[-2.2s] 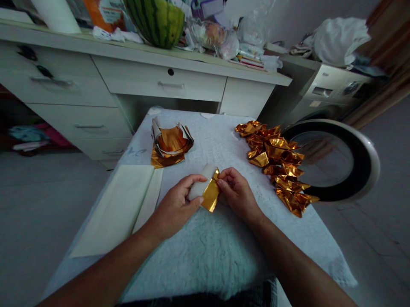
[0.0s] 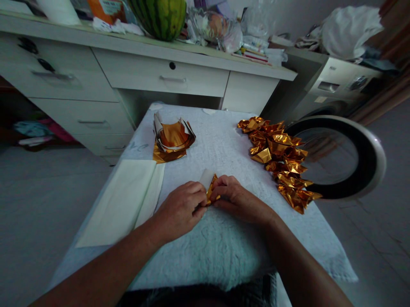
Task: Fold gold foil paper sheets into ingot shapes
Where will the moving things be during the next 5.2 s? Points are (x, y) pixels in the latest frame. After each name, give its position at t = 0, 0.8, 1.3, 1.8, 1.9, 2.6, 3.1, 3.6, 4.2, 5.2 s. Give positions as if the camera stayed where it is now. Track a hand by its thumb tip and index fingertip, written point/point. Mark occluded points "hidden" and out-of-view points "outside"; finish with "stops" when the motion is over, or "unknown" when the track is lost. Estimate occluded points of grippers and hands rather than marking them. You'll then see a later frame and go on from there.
left hand: (202, 206)/(203, 210) (207, 205)/(208, 209) (204, 203)/(203, 210) (202, 202)/(201, 208) (200, 202)/(200, 209) (201, 204)/(200, 209) (200, 202)/(201, 208) (199, 203)/(204, 200) (200, 202)/(210, 195) (202, 201)/(210, 197)
right hand: (214, 203)/(211, 206) (214, 202)/(213, 204) (213, 197)/(215, 202) (212, 196)/(214, 200) (212, 195)/(214, 200) (213, 196)/(214, 200) (212, 195)/(214, 199) (212, 195)/(213, 199) (219, 194)/(214, 194) (224, 195)/(208, 180)

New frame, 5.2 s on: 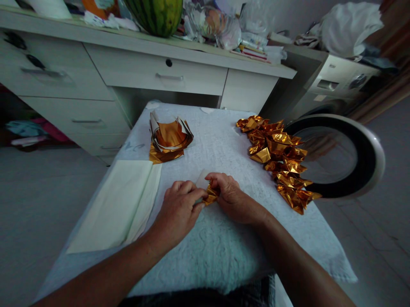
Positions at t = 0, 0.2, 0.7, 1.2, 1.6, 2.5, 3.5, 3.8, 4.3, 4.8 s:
gold foil paper sheet with white backing: (208, 189) (208, 189) (210, 187) (206, 188) (204, 179) (202, 180) (202, 184) (201, 187) stops
left hand: (201, 202)/(208, 198) (201, 202)/(208, 198) (203, 201)/(208, 198) (200, 199)/(200, 173) (200, 190)/(188, 161) (190, 175)/(181, 176) (192, 183)/(199, 168) (198, 186)/(206, 175) (193, 186)/(204, 178) (195, 193)/(208, 181)
right hand: (222, 196)/(206, 180) (223, 194)/(207, 180) (222, 176)/(218, 176) (217, 183)/(216, 184) (216, 180)/(221, 174) (210, 191)/(205, 192) (221, 195)/(207, 178) (214, 200)/(203, 201) (204, 205)/(203, 207) (203, 194)/(202, 197)

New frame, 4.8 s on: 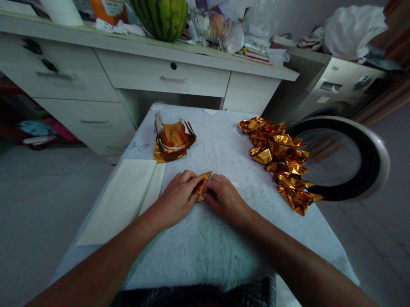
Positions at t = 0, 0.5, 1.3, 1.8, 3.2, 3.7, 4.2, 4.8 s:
left hand: (197, 192)/(210, 181) (195, 195)/(205, 187) (196, 195)/(205, 185) (196, 195)/(199, 197) stops
right hand: (205, 193)/(203, 196) (203, 195)/(203, 191) (204, 195)/(205, 195) (203, 196)/(202, 198) (206, 193)/(207, 196) (207, 193)/(207, 195) (205, 195)/(207, 194) (219, 194)/(213, 180)

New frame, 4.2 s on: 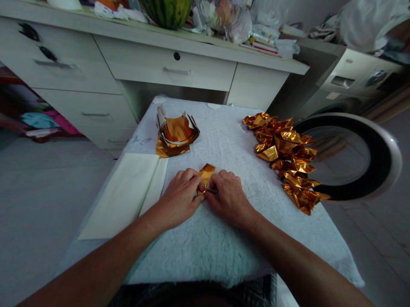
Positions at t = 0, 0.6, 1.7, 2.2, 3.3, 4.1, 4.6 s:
left hand: (202, 195)/(203, 192) (200, 194)/(203, 192) (194, 189)/(197, 183) (201, 182)/(203, 187) (194, 173)/(199, 174) (197, 178)/(204, 177) (198, 186)/(207, 188)
right hand: (208, 192)/(211, 190) (222, 191)/(217, 176) (218, 181)/(217, 179) (220, 180)/(222, 179) (218, 186)/(218, 184) (216, 185)/(212, 187) (218, 200)/(216, 190)

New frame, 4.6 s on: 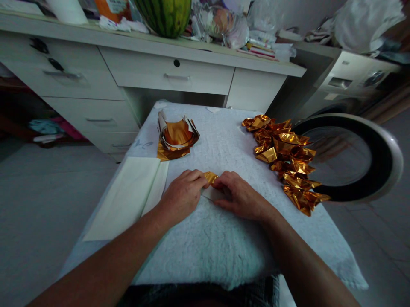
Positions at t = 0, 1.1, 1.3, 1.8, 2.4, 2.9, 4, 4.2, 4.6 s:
left hand: (199, 188)/(207, 190) (207, 195)/(209, 198) (205, 197)/(209, 199) (210, 196)/(215, 197) (211, 193)/(211, 196) (210, 193)/(211, 197) (208, 193)/(209, 197) (208, 194)/(211, 193) (209, 194)/(217, 191)
right hand: (218, 202)/(215, 192) (222, 207)/(219, 196) (225, 198)/(221, 196) (223, 196)/(220, 199) (221, 193)/(218, 188) stops

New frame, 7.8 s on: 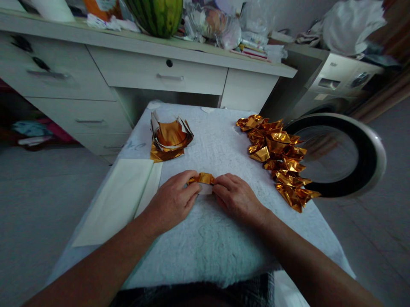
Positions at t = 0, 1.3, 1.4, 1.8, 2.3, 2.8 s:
right hand: (215, 192)/(215, 195) (222, 191)/(214, 189) (221, 191)/(213, 187) (219, 190)/(212, 190) stops

